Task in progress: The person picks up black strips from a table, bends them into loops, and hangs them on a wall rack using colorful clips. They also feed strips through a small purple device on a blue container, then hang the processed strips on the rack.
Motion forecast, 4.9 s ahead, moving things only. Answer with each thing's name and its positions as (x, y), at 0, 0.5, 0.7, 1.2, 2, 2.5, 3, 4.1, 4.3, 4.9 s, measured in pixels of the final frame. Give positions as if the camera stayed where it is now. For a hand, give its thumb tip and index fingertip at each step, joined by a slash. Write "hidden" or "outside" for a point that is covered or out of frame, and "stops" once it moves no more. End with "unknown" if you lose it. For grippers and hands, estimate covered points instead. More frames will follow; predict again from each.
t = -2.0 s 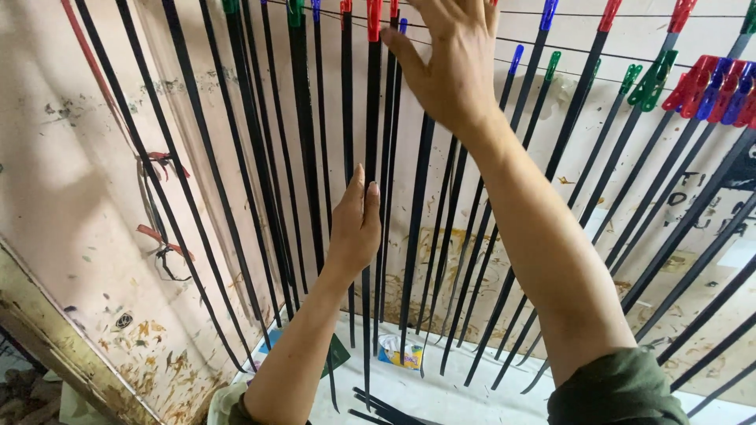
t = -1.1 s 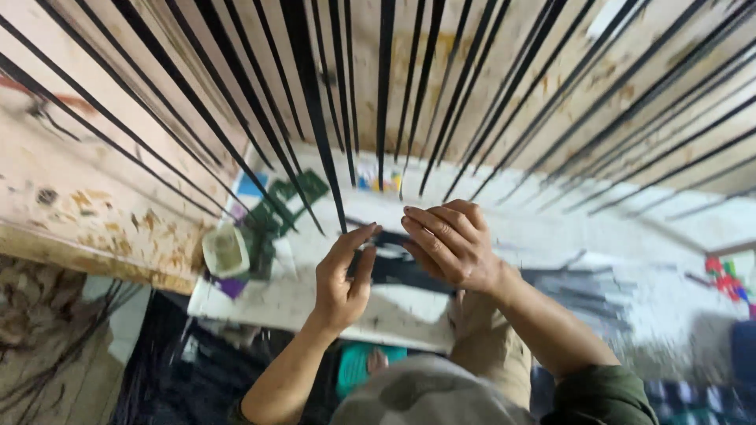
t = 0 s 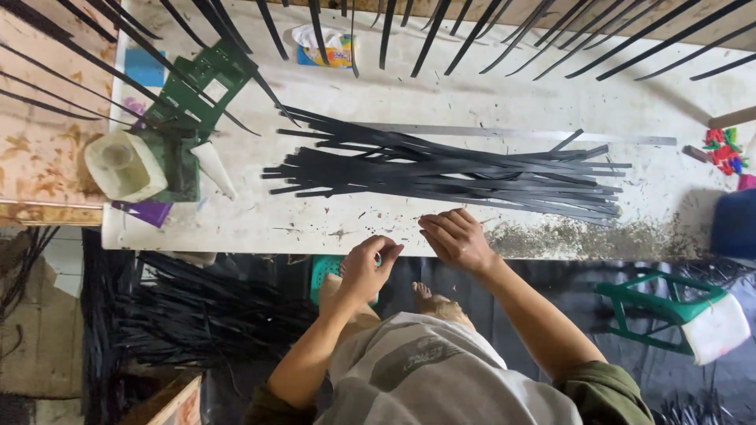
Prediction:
long black strip: hidden hidden hidden hidden (494, 199) (593, 215) (686, 243) outside outside outside
left hand: (403, 249)/(396, 250) (441, 257)/(440, 255) (457, 256)/(456, 251) (483, 224)/(482, 218) (495, 203)/(499, 189) (587, 224)/(595, 211) (674, 245)/(682, 243) outside outside outside
right hand: (422, 230)/(420, 226) (456, 251)/(454, 248) (478, 250)/(476, 246) (495, 210)/(495, 205) (492, 203)/(494, 199) (603, 220)/(609, 217) (698, 250)/(706, 247) outside outside outside

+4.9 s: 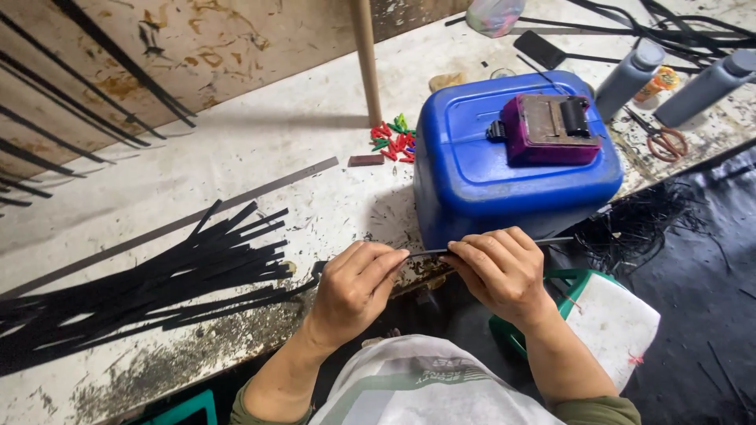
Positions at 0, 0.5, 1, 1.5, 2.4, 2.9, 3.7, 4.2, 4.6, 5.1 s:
long black strip: (411, 254) (415, 243) (463, 229) (529, 209) (553, 161) (445, 199) (566, 186) (576, 163) (570, 133) (574, 115)
left hand: (402, 261)/(409, 258) (410, 253)/(413, 241) (443, 242)/(455, 226) (505, 224)/(528, 205) (574, 171)/(570, 155) (315, 133)/(279, 152) (554, 197)/(545, 169) (567, 167)/(569, 166) (553, 150)/(562, 120) (545, 131)/(556, 113)
right hand: (448, 248)/(450, 243) (443, 240)/(447, 236) (517, 228)/(529, 220) (579, 206)/(589, 201) (506, 237)/(503, 231) (553, 238)/(535, 223) (611, 195)/(596, 185) (593, 164)/(576, 161) (595, 137)/(586, 125) (610, 121)/(596, 105)

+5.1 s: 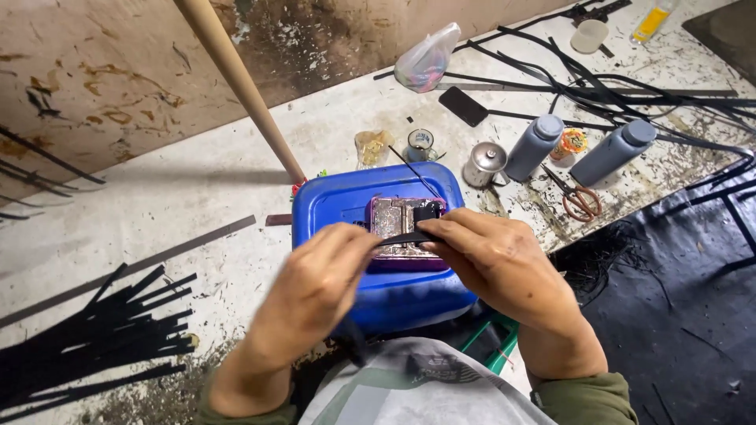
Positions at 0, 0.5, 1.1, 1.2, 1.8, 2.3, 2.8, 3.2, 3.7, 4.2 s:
long black strip: (396, 238) (396, 236) (389, 234) (375, 231) (392, 226) (388, 221) (386, 230) (397, 223) stops
left hand: (366, 255)/(376, 237) (365, 248)/(390, 230) (343, 237)/(367, 234) (322, 230)/(342, 229) (381, 229)/(389, 220) (372, 221)/(373, 220) (378, 236)/(383, 228) (389, 228)/(393, 222) (387, 227)/(391, 228) (381, 231)/(389, 231)
right hand: (431, 246)/(421, 227) (405, 245)/(418, 246) (441, 234)/(434, 247) (458, 228)/(449, 238) (426, 221)/(424, 226) (422, 220)/(416, 225) (412, 224)/(406, 229) (425, 222)/(418, 224) stops

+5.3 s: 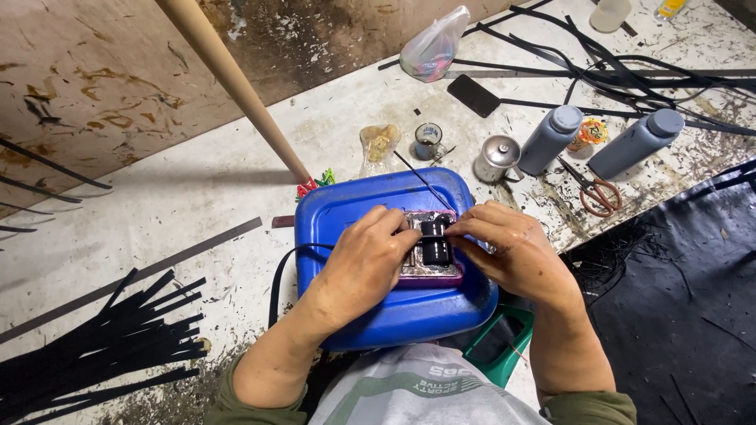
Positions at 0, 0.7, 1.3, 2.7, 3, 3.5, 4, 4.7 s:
long black strip: (425, 238) (428, 237) (430, 235) (439, 243) stops
left hand: (398, 240)/(413, 244) (401, 242)/(418, 239) (411, 241)/(429, 243) (405, 245)/(418, 247) (411, 240)/(424, 245) (418, 239)/(427, 245) (410, 240)/(419, 247) (400, 243)/(409, 250)
right hand: (453, 242)/(445, 238) (453, 234)/(453, 235) (446, 239)/(444, 236) (470, 240)/(470, 242) (478, 242)/(477, 242) (452, 232)/(455, 240) (473, 234)/(475, 238) (471, 236)/(470, 240)

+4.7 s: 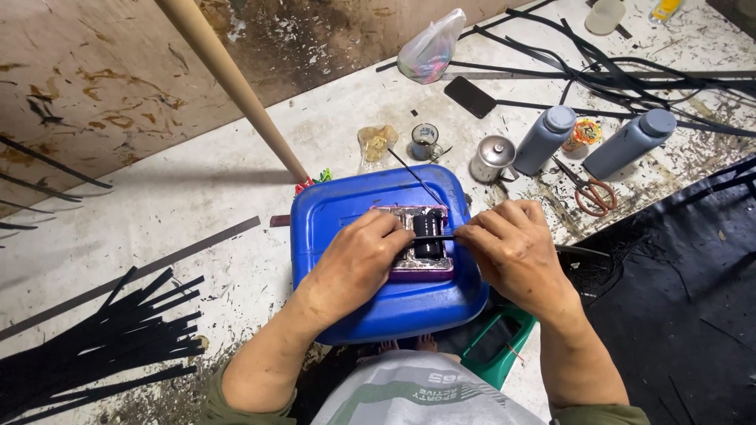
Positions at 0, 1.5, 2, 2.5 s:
right hand: (462, 232)/(461, 236) (445, 234)/(443, 239) (467, 233)/(464, 236) (444, 234)/(442, 237)

